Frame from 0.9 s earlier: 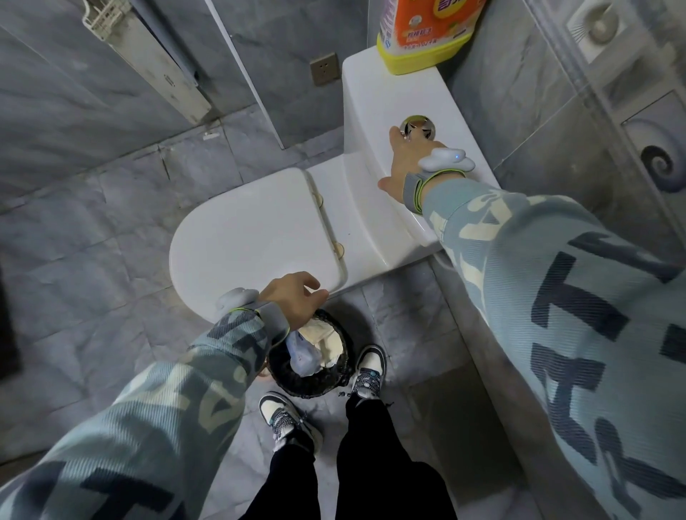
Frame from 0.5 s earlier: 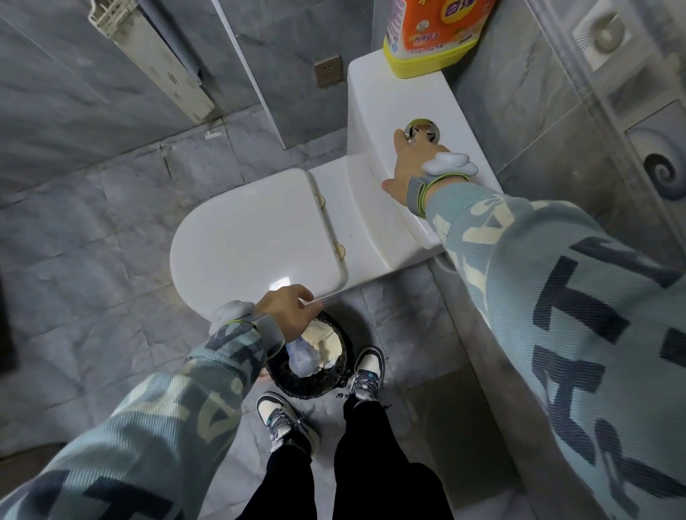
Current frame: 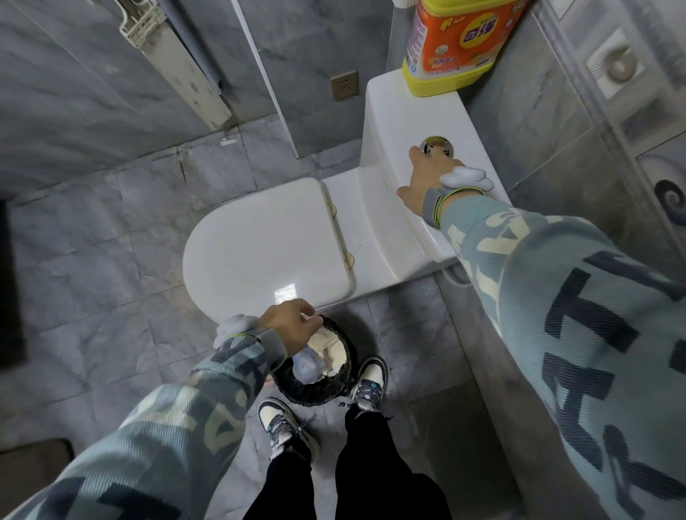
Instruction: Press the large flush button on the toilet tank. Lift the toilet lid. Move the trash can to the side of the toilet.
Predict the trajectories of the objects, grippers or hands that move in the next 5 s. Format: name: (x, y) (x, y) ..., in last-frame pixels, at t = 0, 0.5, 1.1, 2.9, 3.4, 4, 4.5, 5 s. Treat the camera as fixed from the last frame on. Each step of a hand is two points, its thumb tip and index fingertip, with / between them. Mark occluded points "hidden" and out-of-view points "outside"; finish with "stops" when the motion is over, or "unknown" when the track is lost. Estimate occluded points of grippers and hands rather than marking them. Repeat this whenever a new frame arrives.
white toilet lid: (268, 250) (268, 250) (268, 250) (261, 252) (263, 217) (371, 183) (341, 299) (341, 299)
left hand: (321, 314)/(312, 310) (320, 312)/(313, 308) (308, 317)/(301, 314) (232, 308)/(239, 313) (262, 306)/(264, 304) (325, 288)/(334, 286) (197, 404)/(194, 403) (231, 404)/(229, 415)
right hand: (404, 188)/(418, 158) (404, 189)/(418, 155) (406, 189)/(416, 153) (280, 351)/(284, 345) unknown

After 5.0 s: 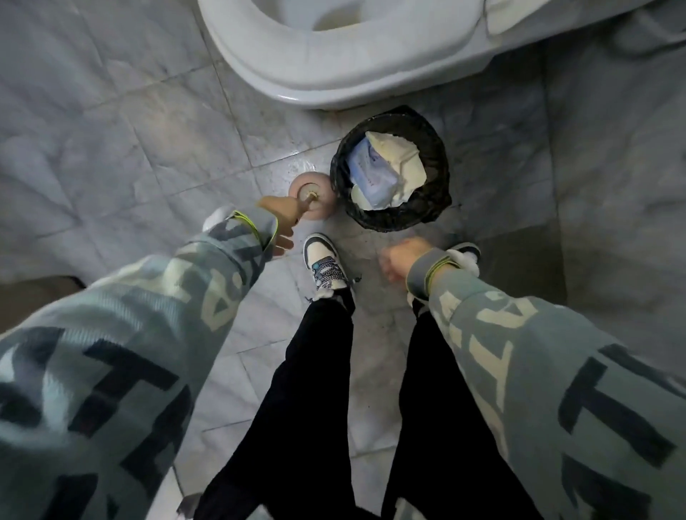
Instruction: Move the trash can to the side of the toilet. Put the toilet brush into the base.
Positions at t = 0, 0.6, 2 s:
black-lined trash can: (390, 169) (395, 170) (598, 139)
pink toilet brush with base: (311, 197) (310, 197) (450, 121)
left hand: (310, 204)/(305, 223) (307, 203)/(302, 216) (435, 157)/(407, 171)
right hand: (379, 255)/(383, 259) (397, 228)/(392, 225) (508, 116)/(510, 113)

